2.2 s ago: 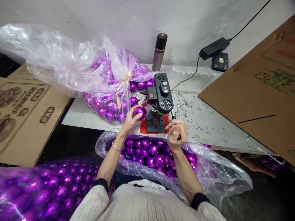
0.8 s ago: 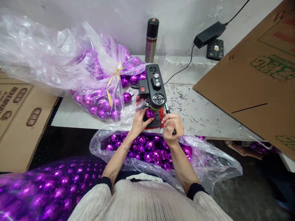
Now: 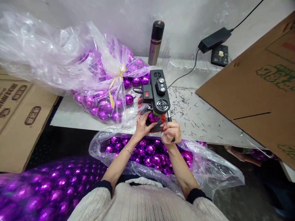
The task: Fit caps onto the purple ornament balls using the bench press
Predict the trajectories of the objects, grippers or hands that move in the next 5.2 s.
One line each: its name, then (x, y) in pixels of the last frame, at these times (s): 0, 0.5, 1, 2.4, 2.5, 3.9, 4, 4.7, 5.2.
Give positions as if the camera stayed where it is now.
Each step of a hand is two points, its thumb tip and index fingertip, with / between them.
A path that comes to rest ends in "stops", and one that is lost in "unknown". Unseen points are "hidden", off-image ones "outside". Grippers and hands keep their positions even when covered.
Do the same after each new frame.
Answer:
press lever handle: (171, 126) (172, 126) (174, 123) (173, 126) (173, 126) (175, 125) (173, 125) (170, 126) (177, 123)
purple ornament ball: (153, 117) (153, 116) (130, 147) hidden hidden hidden hidden hidden hidden
purple ornament ball: (129, 99) (129, 99) (129, 99) (130, 90) (130, 90) (153, 116) (153, 117) (153, 118) (150, 120)
left hand: (157, 123)/(151, 112) (157, 122)/(151, 111) (133, 152)/(132, 141) (133, 90)/(127, 84) (132, 90)/(128, 84) (155, 121)/(150, 112) (155, 122)/(150, 112) (155, 122)/(150, 113) (152, 126)/(147, 115)
right hand: (169, 132)/(162, 133) (170, 127)/(164, 131) (172, 123)/(163, 126) (170, 125)/(165, 132) (171, 125)/(165, 132) (172, 124)/(166, 131) (170, 127)/(165, 132) (170, 131)/(163, 133) (175, 123)/(167, 129)

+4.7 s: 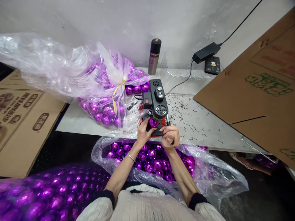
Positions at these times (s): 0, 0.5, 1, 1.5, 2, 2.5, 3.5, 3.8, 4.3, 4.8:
press lever handle: (170, 130) (176, 127) (172, 128) (172, 128) (177, 125) (176, 125) (171, 130) (171, 130) (170, 130) (175, 127)
purple ornament ball: hidden hidden hidden (131, 107) (146, 120) (152, 120) (154, 123) (154, 123) (155, 122) (149, 126)
left hand: (156, 127)/(151, 118) (153, 131)/(148, 121) (134, 120)/(139, 113) (133, 110)/(130, 102) (148, 122)/(143, 115) (155, 126)/(149, 116) (157, 128)/(153, 117) (157, 129)/(153, 118) (157, 129)/(153, 118) (152, 133)/(147, 121)
right hand: (170, 135)/(163, 137) (173, 127)/(167, 132) (172, 128)/(165, 134) (170, 130)/(164, 135) (176, 120)/(169, 129) (175, 122)/(168, 130) (170, 133)/(164, 137) (170, 135)/(164, 137) (170, 136)/(164, 137) (174, 127)/(167, 134)

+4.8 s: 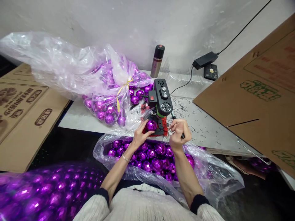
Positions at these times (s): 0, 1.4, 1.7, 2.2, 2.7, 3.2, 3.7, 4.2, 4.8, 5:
press lever handle: (177, 125) (179, 124) (178, 125) (177, 126) (173, 128) (174, 128) (173, 129) (172, 128) (175, 126) (176, 127)
purple ornament ball: (135, 100) (148, 118) (153, 119) (155, 122) (156, 122) (156, 122) (156, 123) (156, 122) (145, 137) (132, 149)
left hand: (154, 133)/(149, 121) (147, 116)/(144, 114) (155, 123)/(150, 116) (158, 128)/(153, 118) (158, 128)/(153, 118) (158, 128)/(153, 118) (158, 128)/(153, 118) (157, 127)/(153, 118) (148, 143)/(143, 131) (136, 152)/(131, 142)
right hand: (177, 125)/(170, 132) (178, 121)/(171, 130) (177, 123)/(170, 131) (174, 127)/(169, 133) (171, 132)/(165, 135) (172, 132)/(166, 135) (172, 133)/(165, 136) (171, 134)/(165, 136) (176, 128)/(169, 133) (176, 128)/(169, 133)

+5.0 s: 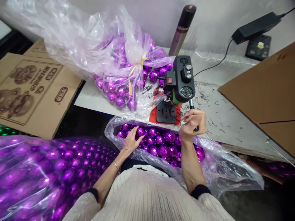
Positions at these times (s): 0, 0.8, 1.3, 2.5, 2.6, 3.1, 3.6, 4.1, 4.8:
purple ornament ball: hidden hidden (149, 88) (166, 107) (167, 107) (167, 109) (167, 109) (167, 108) hidden
left hand: (143, 136)/(140, 126) (149, 90)/(151, 83) (149, 82)/(147, 83) (168, 113)/(165, 102) (169, 113)/(166, 102) (169, 115)/(165, 103) (170, 115)/(166, 103) (169, 114)/(165, 103) (152, 86)/(152, 81)
right hand: (194, 116)/(183, 121) (191, 116)/(181, 122) (190, 116)/(181, 121) (191, 115)/(182, 121) (192, 115)/(182, 121) (188, 119)/(180, 122) (187, 121)/(178, 123) (192, 115)/(182, 120) (192, 116)/(181, 122)

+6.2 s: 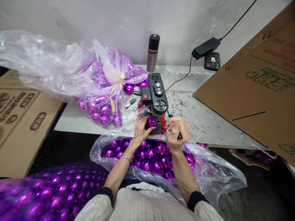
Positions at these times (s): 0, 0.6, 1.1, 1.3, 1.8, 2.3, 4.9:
left hand: (155, 126)/(150, 116) (151, 123)/(146, 113) (150, 125)/(147, 114) (154, 126)/(149, 115) (156, 124)/(151, 114) (157, 126)/(151, 115) (137, 97)/(137, 96)
right hand: (172, 123)/(166, 130) (172, 123)/(166, 131) (172, 123)/(166, 131) (171, 124)/(166, 131) (171, 124)/(165, 131) (169, 129)/(163, 134) (172, 124)/(165, 132)

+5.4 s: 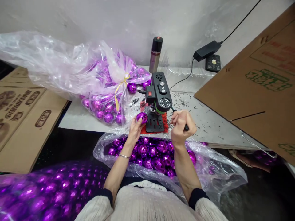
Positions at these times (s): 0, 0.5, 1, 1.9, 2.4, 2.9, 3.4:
press lever handle: (179, 118) (179, 120) (179, 121) (173, 124) (172, 125) (172, 124) (176, 122)
purple ornament ball: (142, 118) (152, 119) (155, 119) (155, 120) (155, 120) (155, 119) hidden
left hand: (141, 117)/(138, 115) (157, 123)/(149, 114) (158, 125)/(152, 115) (159, 125)/(153, 115) (159, 125)/(153, 114) (159, 124)/(153, 114) (155, 148)/(158, 138)
right hand: (180, 114)/(171, 124) (179, 116)/(171, 125) (178, 118)/(170, 126) (171, 130)/(165, 132) (171, 130)/(165, 132) (171, 129)/(165, 132) (175, 121)/(168, 129)

